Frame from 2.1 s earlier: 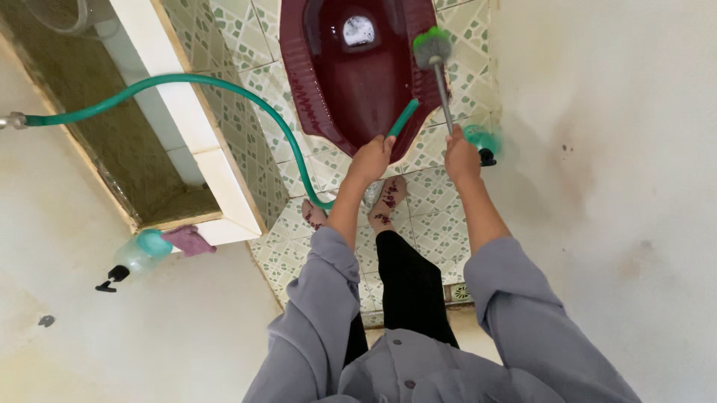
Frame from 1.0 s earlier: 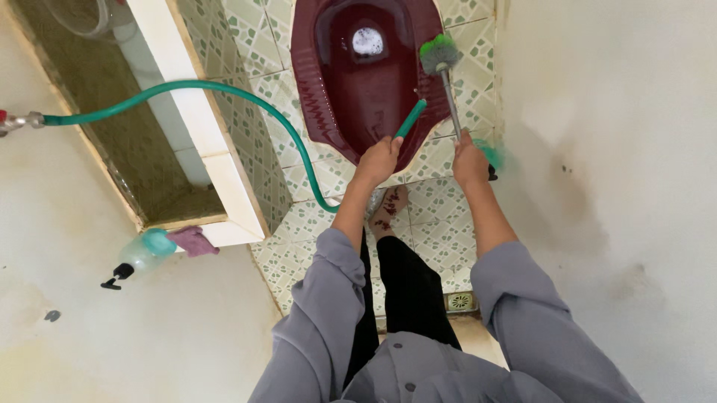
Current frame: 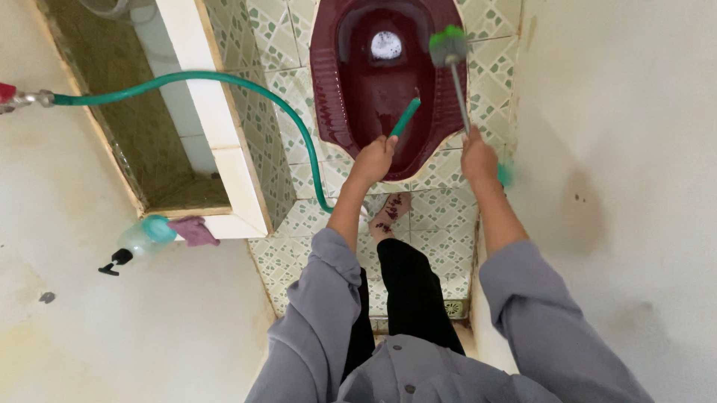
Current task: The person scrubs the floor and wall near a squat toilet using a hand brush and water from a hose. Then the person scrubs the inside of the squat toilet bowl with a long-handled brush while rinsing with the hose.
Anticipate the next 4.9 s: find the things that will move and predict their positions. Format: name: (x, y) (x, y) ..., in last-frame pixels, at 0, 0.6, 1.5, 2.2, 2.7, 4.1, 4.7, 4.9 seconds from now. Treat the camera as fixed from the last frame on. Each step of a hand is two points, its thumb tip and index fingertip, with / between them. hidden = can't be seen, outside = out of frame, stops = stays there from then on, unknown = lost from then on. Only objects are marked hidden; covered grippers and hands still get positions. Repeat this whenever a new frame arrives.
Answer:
green water hose: (260, 91) (258, 86) (282, 116) (281, 119) (285, 119) (282, 119) (278, 115) (276, 113)
long-handled toilet brush with green bristles: (455, 71) (373, 45) (317, 103) (331, 162) (350, 156) (403, 194) (394, 187) (395, 191)
left hand: (394, 135)/(388, 149) (359, 126)/(360, 144) (319, 159)/(321, 170) (302, 170)/(309, 186) (312, 176)/(317, 189) (323, 186)/(325, 192) (356, 209)/(351, 212) (362, 219)/(356, 221)
right hand: (466, 138)/(474, 125) (388, 71)/(393, 59) (358, 148)/(361, 136) (354, 210)/(357, 193) (367, 213)/(374, 198) (403, 249)/(413, 240) (397, 235)/(406, 224) (402, 244)/(410, 234)

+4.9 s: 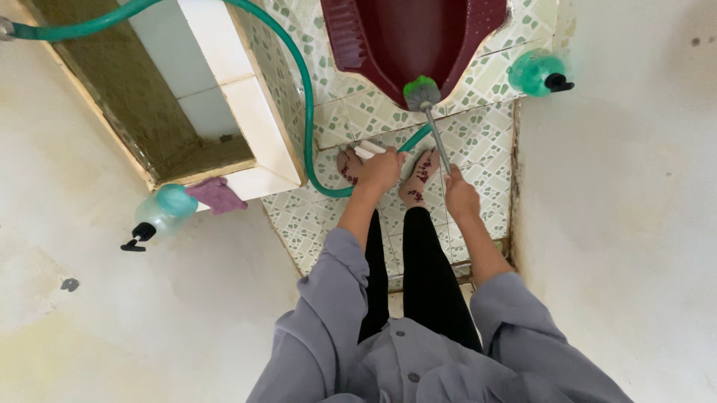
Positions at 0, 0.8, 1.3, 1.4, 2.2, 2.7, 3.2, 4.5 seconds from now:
green water hose: (286, 38) (277, 29) (283, 30) (287, 30) (293, 23) (295, 26) (296, 23) outside
long-handled toilet brush with green bristles: (430, 119) (474, 92) (474, 71) (470, 70) (484, 93) (487, 93) (505, 48) outside
left hand: (403, 152)/(394, 158) (413, 138)/(402, 147) (433, 124)/(420, 133) (439, 122)/(425, 131) (465, 78)/(451, 90) (467, 71)/(452, 83) (471, 68)/(454, 81) outside
right hand: (447, 177)/(453, 166) (490, 155)/(495, 144) (496, 130)/(499, 119) (489, 131)/(490, 119) (488, 155)/(493, 145) (498, 148)/(502, 136) (517, 128)/(521, 104) (518, 69)/(517, 42)

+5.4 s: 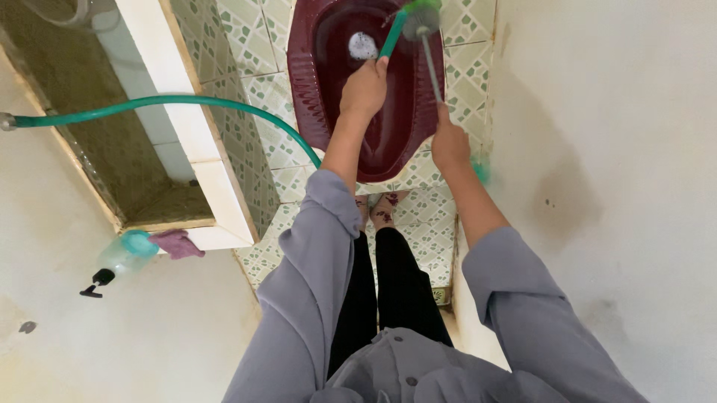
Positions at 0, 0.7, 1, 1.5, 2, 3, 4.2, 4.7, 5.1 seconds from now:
green water hose: (224, 104) (215, 100) (202, 100) (184, 97) (200, 95) (259, 126) (266, 134) (264, 131) (270, 136)
long-handled toilet brush with green bristles: (427, 47) (415, 34) (398, 34) (316, 67) (322, 137) (360, 147) (381, 164) (383, 178) (388, 116)
left hand: (383, 57)/(378, 73) (369, 43)/(365, 58) (344, 59)/(343, 76) (295, 96)/(299, 109) (302, 125)/(305, 136) (346, 180)/(343, 185) (362, 195)/(356, 198) (357, 179)/(352, 186) (357, 172)/(352, 179)
right hand: (443, 125)/(440, 101) (426, 96)/(424, 69) (418, 90)/(414, 63) (370, 107)/(353, 87) (382, 181)/(362, 160) (379, 191)/(382, 179) (414, 209)/(409, 189) (411, 224)/(406, 207) (409, 169)/(409, 152)

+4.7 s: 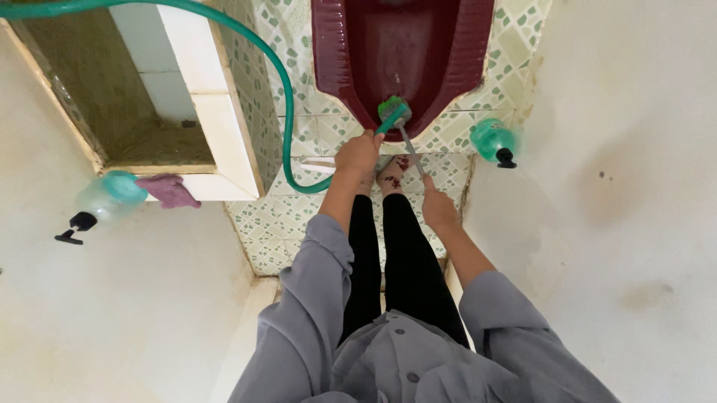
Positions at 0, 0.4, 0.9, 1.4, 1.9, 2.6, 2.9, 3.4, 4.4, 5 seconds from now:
green water hose: (278, 64) (284, 70) (286, 75) (281, 66) (262, 44) (279, 63) (278, 61) (248, 41) (250, 31) (260, 42)
long-handled toilet brush with green bristles: (404, 134) (418, 63) (387, 50) (420, 132) (436, 138) (465, 121) (445, 145) (384, 151) (383, 109) (458, 123)
left hand: (380, 132)/(372, 140) (381, 123)/(372, 133) (376, 124)/(369, 133) (371, 136)/(363, 144) (393, 154)/(383, 155) (422, 149)/(408, 152) (410, 151)/(395, 155) (363, 162)/(352, 164) (357, 151)/(348, 158) (396, 140)/(385, 146)
right hand: (430, 187)/(426, 169) (435, 127)/(437, 108) (406, 105)/(409, 89) (451, 184)/(450, 170) (441, 206)/(445, 188) (458, 184)/(462, 166) (448, 208)/(449, 191) (397, 203)/(396, 186) (398, 161)/(400, 147) (459, 182)/(463, 167)

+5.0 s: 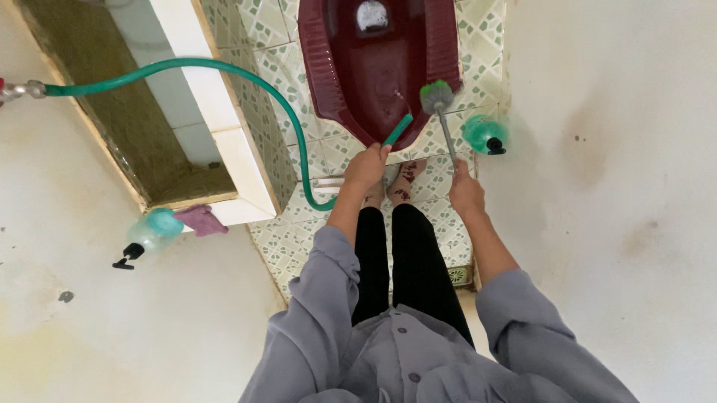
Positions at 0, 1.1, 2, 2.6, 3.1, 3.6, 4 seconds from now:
green water hose: (260, 82) (281, 83) (260, 72) (248, 67) (244, 71) (277, 85) (284, 102)
long-handled toilet brush with green bristles: (444, 122) (450, 99) (449, 2) outside (367, 3) (360, 23) (346, 104)
left hand: (387, 144)/(380, 153) (449, 91)/(437, 98) (421, 58)/(411, 72) (360, 32)/(359, 49) (325, 54)/(328, 71) (323, 90)/(326, 104) (330, 115)/(333, 126)
right hand: (455, 175)/(457, 161) (470, 157)/(467, 139) (474, 71)/(470, 51) (421, 37)/(411, 15) (396, 39)/(382, 15) (389, 58)/(378, 40) (398, 129)/(383, 115)

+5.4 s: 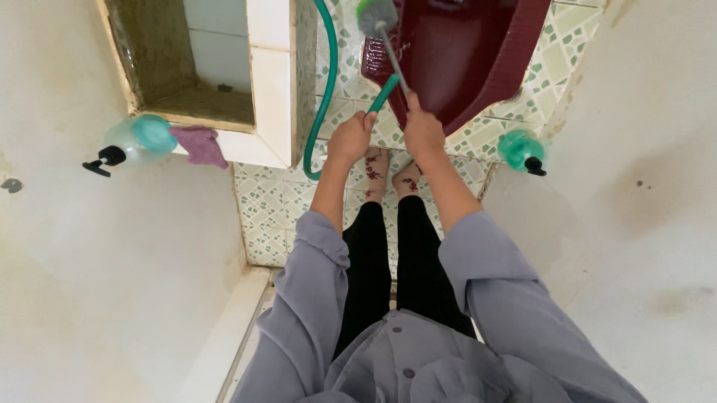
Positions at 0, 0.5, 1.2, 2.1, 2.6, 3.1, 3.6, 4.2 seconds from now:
green water hose: (334, 62) (329, 60) (328, 60) (336, 46) (334, 40) (335, 41) (337, 45) (333, 47)
long-handled toilet brush with green bristles: (388, 44) (387, 127) (431, 135) (431, 134) (436, 121) (448, 103) (454, 87) (433, 113)
left hand: (372, 115)/(365, 126) (371, 122)/(364, 133) (381, 134)/(372, 144) (427, 148)/(413, 152) (431, 136)/(418, 145) (430, 133)/(416, 143) (424, 129)/(411, 137) (416, 135)/(403, 144)
right hand: (412, 116)/(410, 94) (412, 191)/(411, 167) (439, 187)/(442, 171) (447, 194)/(445, 169) (460, 177)/(454, 155) (468, 160)/(460, 134) (469, 142)/(466, 119) (454, 165)/(452, 146)

